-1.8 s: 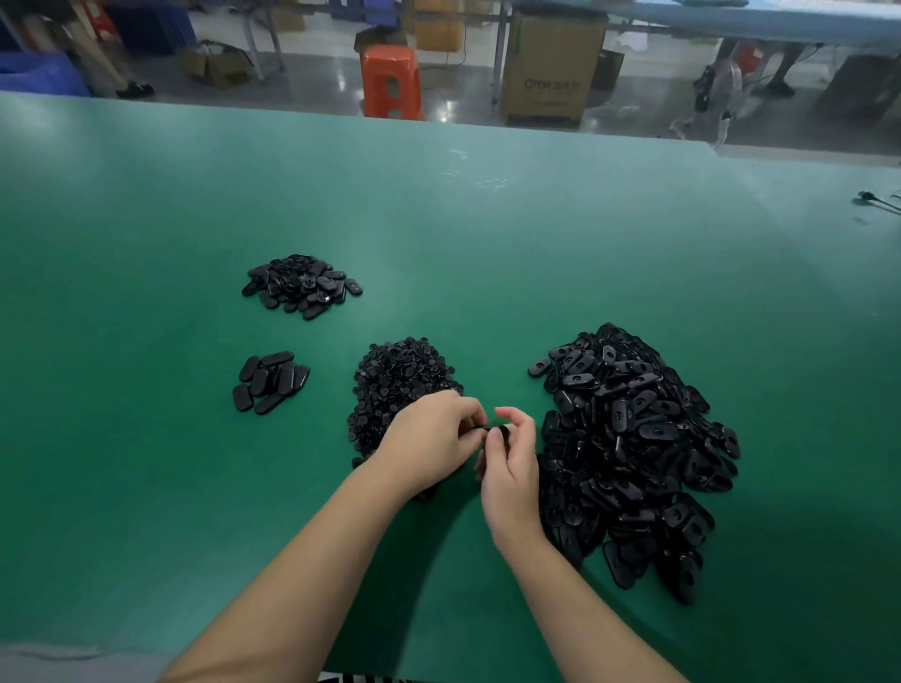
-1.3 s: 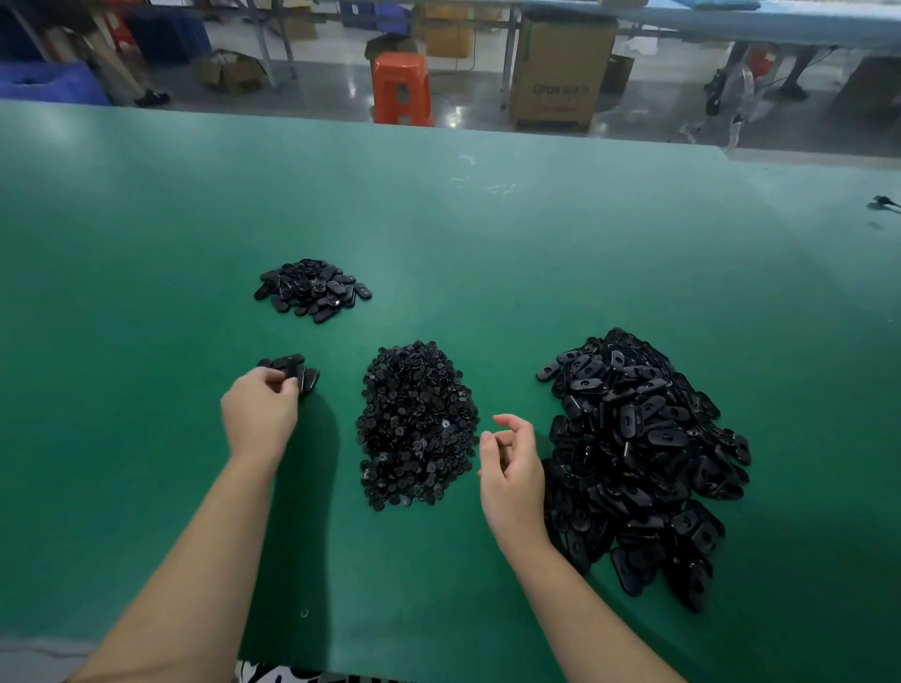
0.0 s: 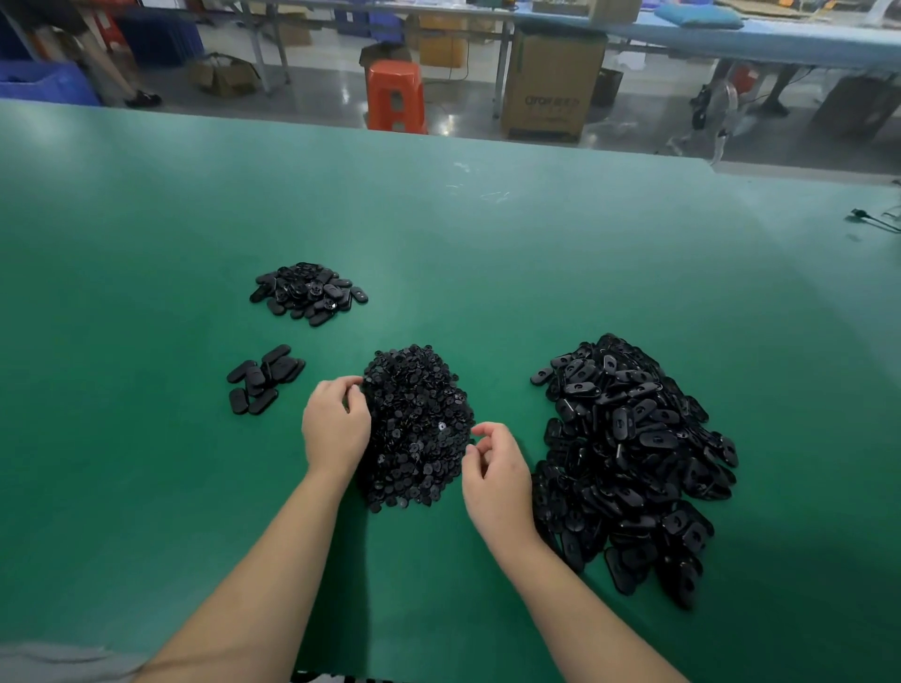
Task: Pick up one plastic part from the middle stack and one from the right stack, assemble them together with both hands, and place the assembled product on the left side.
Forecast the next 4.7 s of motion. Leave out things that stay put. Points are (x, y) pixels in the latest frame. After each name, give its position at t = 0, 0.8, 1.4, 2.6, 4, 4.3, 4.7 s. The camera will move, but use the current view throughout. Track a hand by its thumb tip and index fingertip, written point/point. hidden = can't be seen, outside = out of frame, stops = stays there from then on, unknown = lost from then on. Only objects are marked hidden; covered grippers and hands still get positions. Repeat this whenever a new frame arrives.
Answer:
left hand: (349, 388)/(359, 380) (351, 395)/(360, 381) (370, 395)/(370, 385) (358, 387)/(367, 391) (461, 412)/(468, 409) (465, 420)/(473, 414) (466, 420)/(474, 420)
right hand: (471, 446)/(468, 436) (542, 431)/(547, 422) (536, 425)/(538, 415) (492, 429)/(485, 409) (487, 427)/(490, 419) stops

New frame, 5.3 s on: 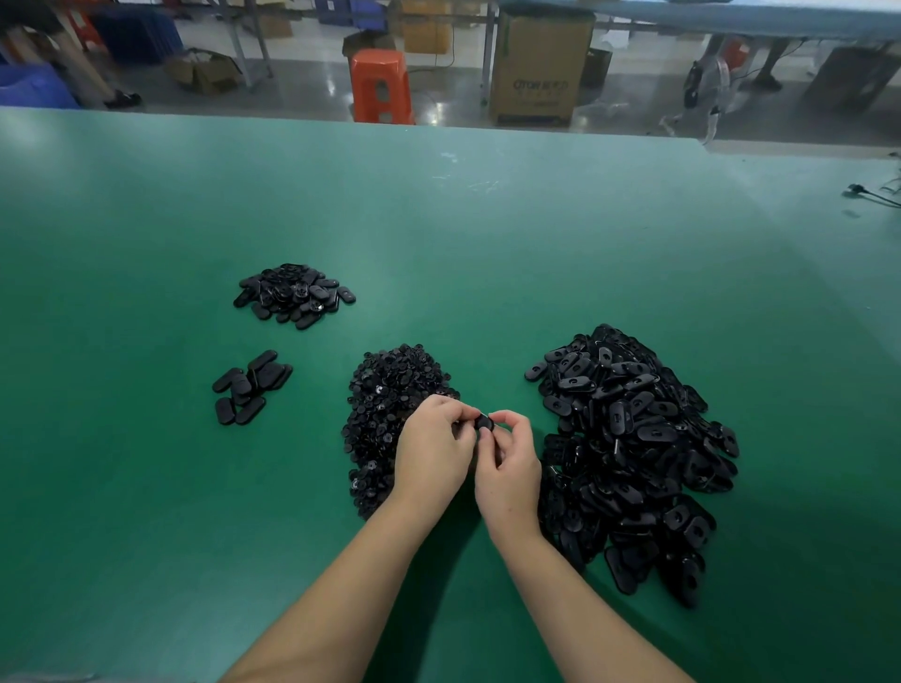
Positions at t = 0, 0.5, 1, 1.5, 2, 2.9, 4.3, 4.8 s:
black oval plastic shell: (483, 424) (484, 426) (489, 425) (487, 426) (486, 430) (482, 431) hidden (268, 394)
left hand: (465, 420)/(478, 414) (466, 427)/(474, 404) (474, 427)/(478, 423) (472, 425)/(478, 424) (469, 426)/(471, 428) (462, 426)/(468, 435) (290, 421)/(285, 394) (326, 416)/(328, 401)
right hand: (484, 431)/(488, 424) (488, 432)/(490, 424) (492, 433)/(488, 422) (488, 432)/(483, 424) (485, 434)/(479, 425) (479, 436)/(474, 429) (468, 435)/(461, 435) (550, 401)/(563, 395)

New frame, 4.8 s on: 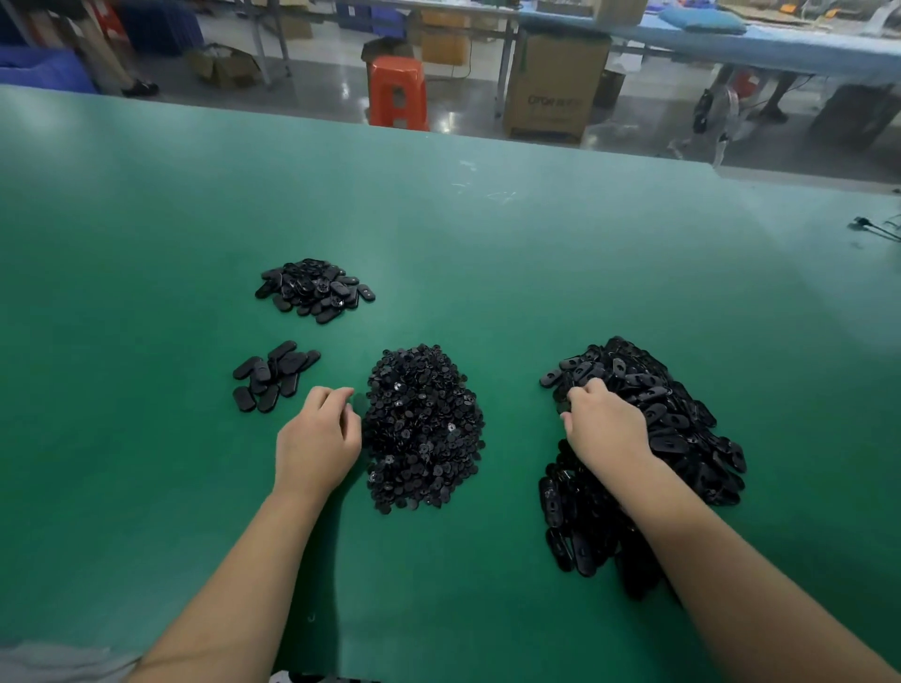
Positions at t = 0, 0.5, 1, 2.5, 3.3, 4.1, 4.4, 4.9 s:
black oval plastic shell: hidden hidden (509, 383) (511, 413) (513, 411) (499, 414) stops
left hand: (345, 409)/(347, 395) (343, 413)/(347, 401) (345, 412)/(348, 402) (342, 410)/(344, 397) (421, 416)/(408, 419) (427, 419)/(415, 412) (419, 418)/(415, 419) (416, 414)/(413, 414)
right hand: (564, 408)/(577, 402) (563, 403)/(567, 396) (516, 387)/(514, 369) (508, 408)/(512, 383) (512, 413)/(514, 391) (507, 410)/(501, 403) (507, 411)/(502, 401) (515, 413)/(502, 404)

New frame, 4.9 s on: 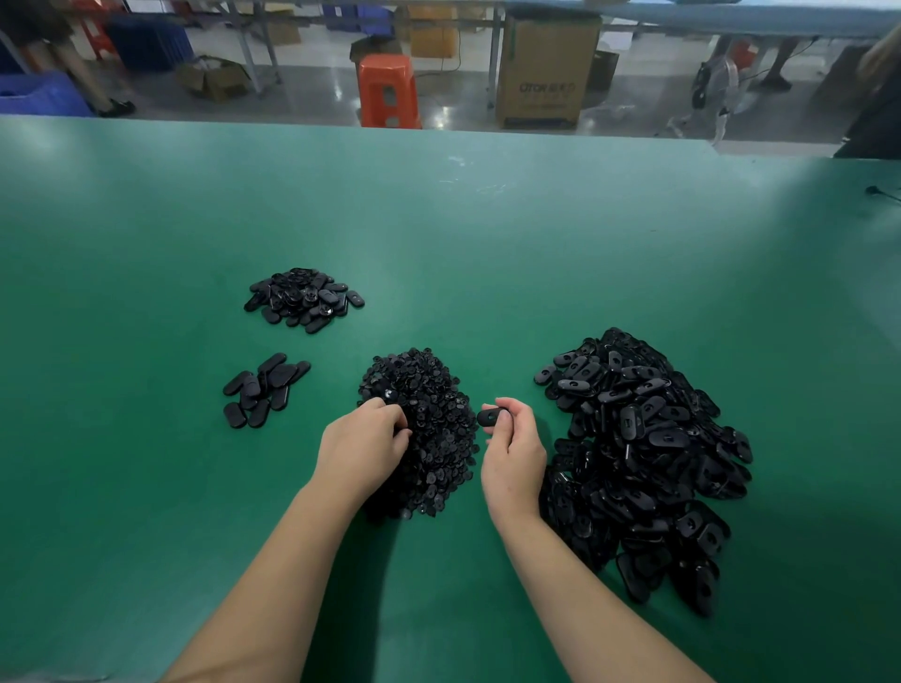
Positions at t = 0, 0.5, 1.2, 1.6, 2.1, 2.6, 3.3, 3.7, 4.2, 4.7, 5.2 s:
small round black plastic insert: hidden (411, 406) (445, 401) (476, 410) hidden hidden hidden hidden hidden hidden hidden
left hand: (407, 421)/(405, 421) (405, 404)/(408, 411) (436, 406)/(445, 395) (473, 410)/(477, 408) (479, 411)/(482, 411) (488, 411)/(484, 399) (480, 413)/(484, 412) (482, 418)/(483, 419) (481, 422)/(477, 426) (489, 424)/(478, 429) (480, 415)/(482, 424)

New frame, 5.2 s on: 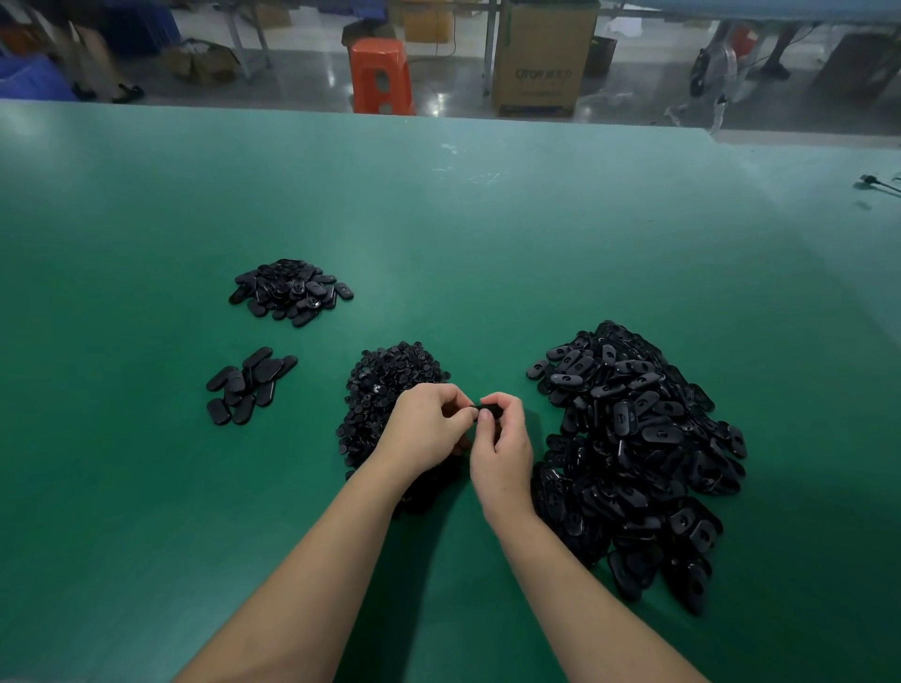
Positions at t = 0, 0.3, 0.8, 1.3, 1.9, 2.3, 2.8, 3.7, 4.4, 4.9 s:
black oval plastic shell: (489, 410) (487, 411) (445, 378) (267, 394) hidden hidden hidden hidden (262, 391) (262, 391)
black oval plastic shell: hidden hidden hidden hidden hidden hidden hidden (503, 349) (488, 397) (486, 399)
left hand: (470, 411)/(472, 420) (468, 410)/(472, 421) (441, 384)/(440, 383) (259, 401)/(260, 391) (281, 417)/(282, 386) (302, 406)/(309, 374) (313, 401)/(317, 384) (311, 403)/(319, 386) (324, 394)/(333, 386) (381, 387)/(379, 386)
right hand: (485, 413)/(482, 405) (482, 414)/(478, 406) (501, 406)/(487, 401) (491, 407)/(477, 408) (487, 405)/(468, 416) (477, 406)/(467, 427) (574, 380)/(579, 375) (503, 359)/(514, 331) (488, 398)/(497, 368) (493, 398)/(488, 386)

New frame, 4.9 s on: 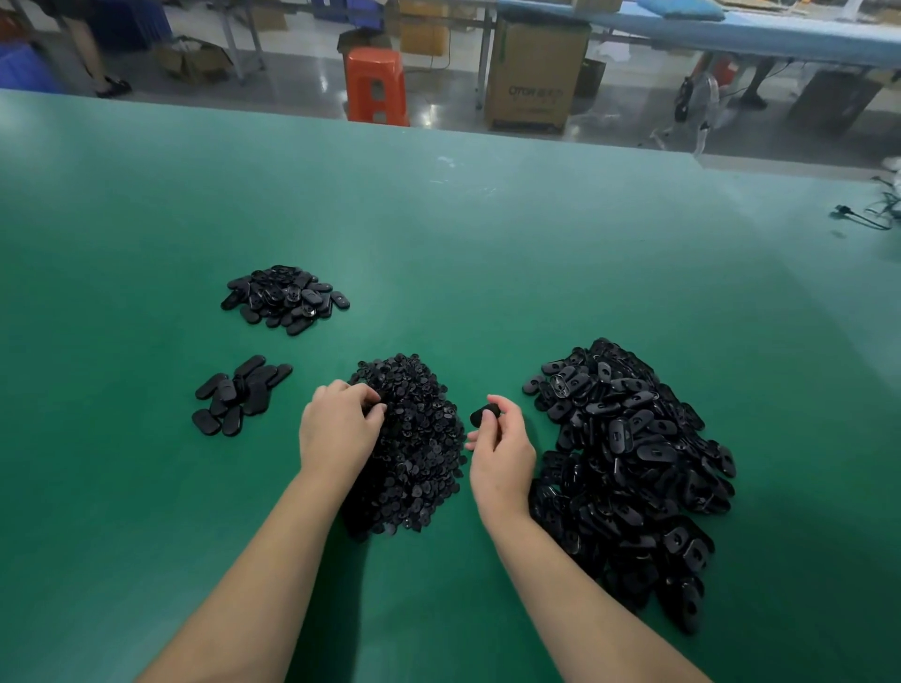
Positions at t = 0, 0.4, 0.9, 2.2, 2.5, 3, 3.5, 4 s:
small round black plastic insert: hidden (401, 378) (452, 400) (476, 407) hidden hidden hidden hidden
left hand: (378, 399)/(376, 398) (397, 381)/(402, 380) (447, 400)/(454, 400) (468, 410)/(475, 412) (469, 407)/(476, 410) (473, 406)/(473, 410) (472, 405)/(476, 410) (460, 415)/(485, 410)

